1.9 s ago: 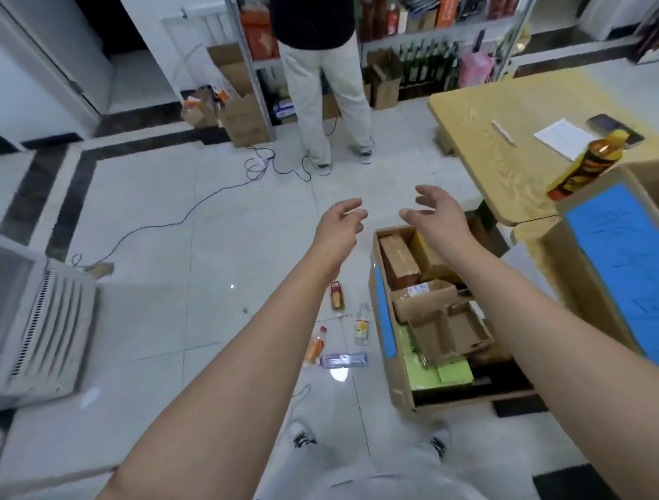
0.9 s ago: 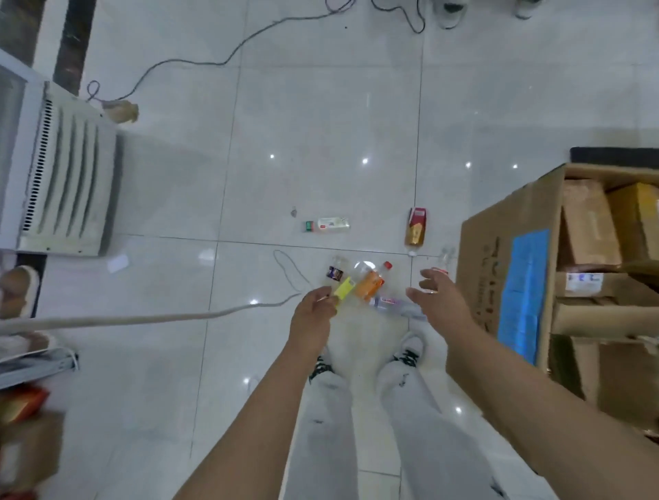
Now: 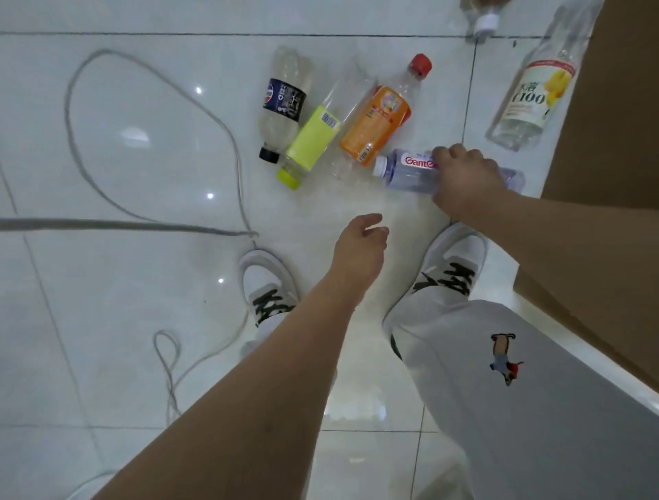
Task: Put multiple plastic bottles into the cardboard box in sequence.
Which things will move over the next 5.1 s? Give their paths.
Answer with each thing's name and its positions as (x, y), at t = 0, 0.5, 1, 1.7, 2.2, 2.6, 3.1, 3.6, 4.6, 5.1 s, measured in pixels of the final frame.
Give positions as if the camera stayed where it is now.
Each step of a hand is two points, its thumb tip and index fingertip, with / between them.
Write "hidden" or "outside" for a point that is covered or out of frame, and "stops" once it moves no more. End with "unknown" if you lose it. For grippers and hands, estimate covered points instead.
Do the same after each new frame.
clear purple-tinted Ganten water bottle: (448, 173) (468, 158) hidden hidden hidden hidden hidden hidden hidden hidden
left hand: (383, 232)/(380, 220) (414, 235)/(410, 206) unknown
right hand: (446, 190)/(441, 158) (461, 199)/(473, 151) unknown

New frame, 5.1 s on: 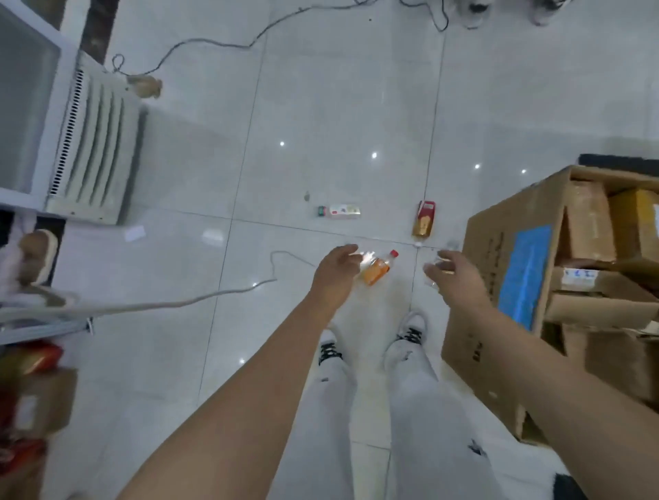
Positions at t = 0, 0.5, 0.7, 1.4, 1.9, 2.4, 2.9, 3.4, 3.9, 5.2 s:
orange-label bottle with red cap: (377, 270) (377, 270) (377, 270) (398, 272) (606, 69) hidden hidden hidden outside outside
left hand: (359, 265)/(362, 250) (353, 294)/(354, 286) (356, 284)/(357, 275) (367, 282)/(368, 272) (490, 93)/(493, 52) unknown
right hand: (423, 265)/(437, 255) (375, 284)/(387, 282) (371, 269)/(382, 272) (387, 269)/(403, 269) (606, 63)/outside unknown

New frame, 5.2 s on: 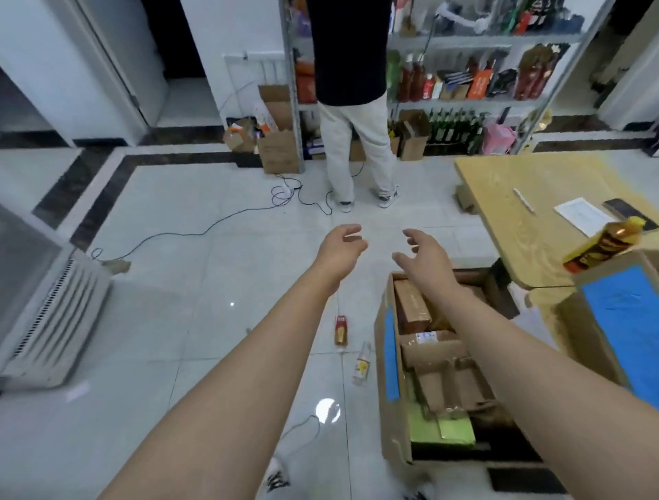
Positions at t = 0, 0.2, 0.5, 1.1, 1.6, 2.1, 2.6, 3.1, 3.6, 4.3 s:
clear C100 bottle with white lemon label: (361, 365) (361, 365) (361, 365) (361, 365) (361, 365) (363, 362) (350, 343) (326, 207) (394, 145) outside
left hand: (365, 243)/(362, 229) (274, 262)/(275, 251) (253, 281)/(257, 272) (298, 351)/(299, 346) (323, 387)/(325, 383) (326, 382)/(328, 379) (321, 354)/(323, 350) (309, 215)/(320, 216) (381, 141)/(398, 145) (639, 300)/(641, 277)
right hand: (395, 252)/(405, 231) (327, 277)/(341, 258) (312, 300)/(326, 281) (337, 349)/(347, 335) (350, 368)/(360, 360) (353, 366)/(369, 364) (339, 349)/(355, 345) (310, 217)/(331, 200) (369, 156)/(406, 133) outside

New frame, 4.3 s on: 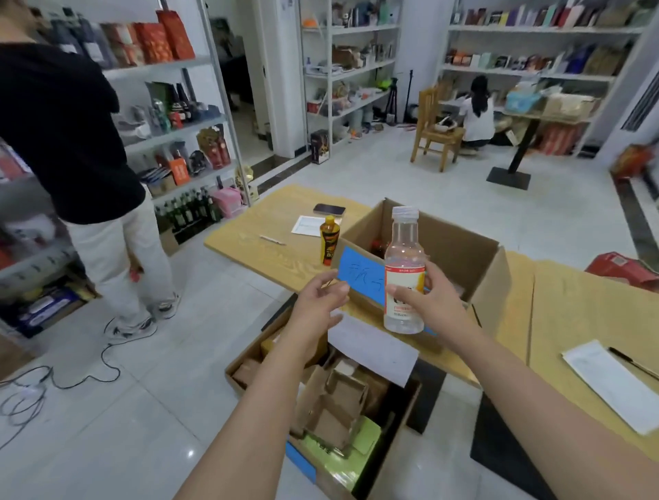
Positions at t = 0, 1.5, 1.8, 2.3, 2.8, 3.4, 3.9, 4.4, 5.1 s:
clear C100 bottle with white lemon label: (405, 272) hidden (456, 281) stops
left hand: (348, 285)/(340, 270) (432, 276)/(413, 259) (372, 258)/(356, 249) (197, 429)/(175, 420) outside outside outside outside outside
right hand: (389, 289)/(404, 262) (455, 261)/(452, 258) (390, 244)/(388, 232) (238, 368)/(232, 346) outside outside outside outside outside/(3, 406)

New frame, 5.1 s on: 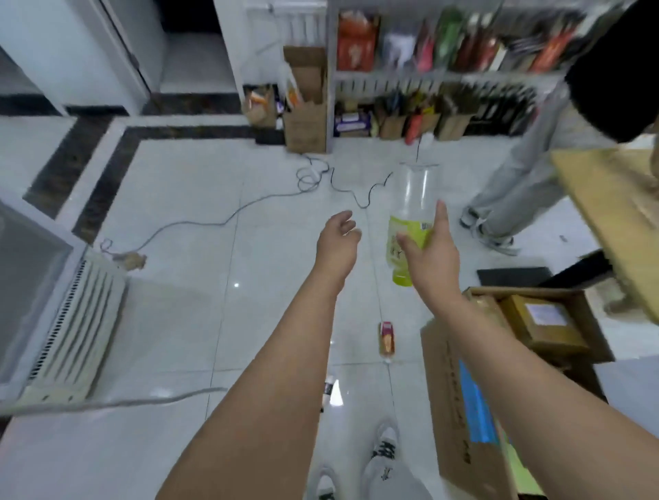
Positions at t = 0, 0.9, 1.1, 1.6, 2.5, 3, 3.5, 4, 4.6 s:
clear bottle with lime-yellow label and cap: (412, 225) outside outside outside outside outside stops
left hand: (359, 232)/(353, 214) outside outside outside outside outside outside (423, 365)/(419, 325) (295, 410)/(289, 387)
right hand: (401, 232)/(441, 200) outside outside outside outside outside outside (467, 345)/(475, 320) (338, 369)/(348, 354)

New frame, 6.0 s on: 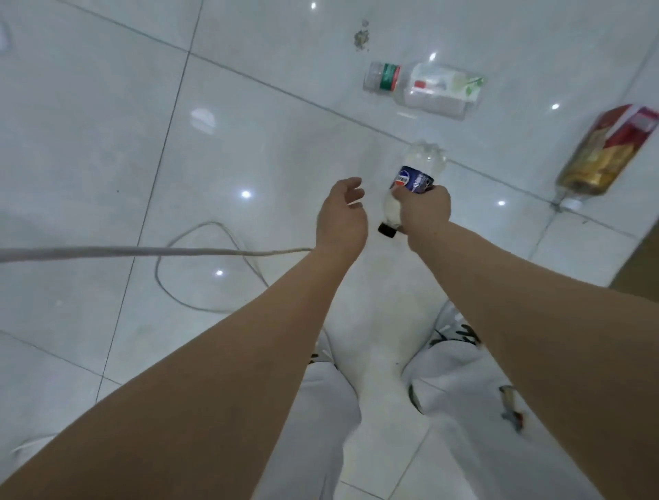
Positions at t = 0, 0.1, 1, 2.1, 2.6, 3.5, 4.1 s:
Pepsi bottle with dark label and black cap: (411, 186) (437, 168) hidden hidden hidden hidden hidden
left hand: (353, 216)/(360, 186) (361, 210)/(369, 173) unknown
right hand: (390, 185)/(406, 192) (413, 171)/(432, 174) unknown

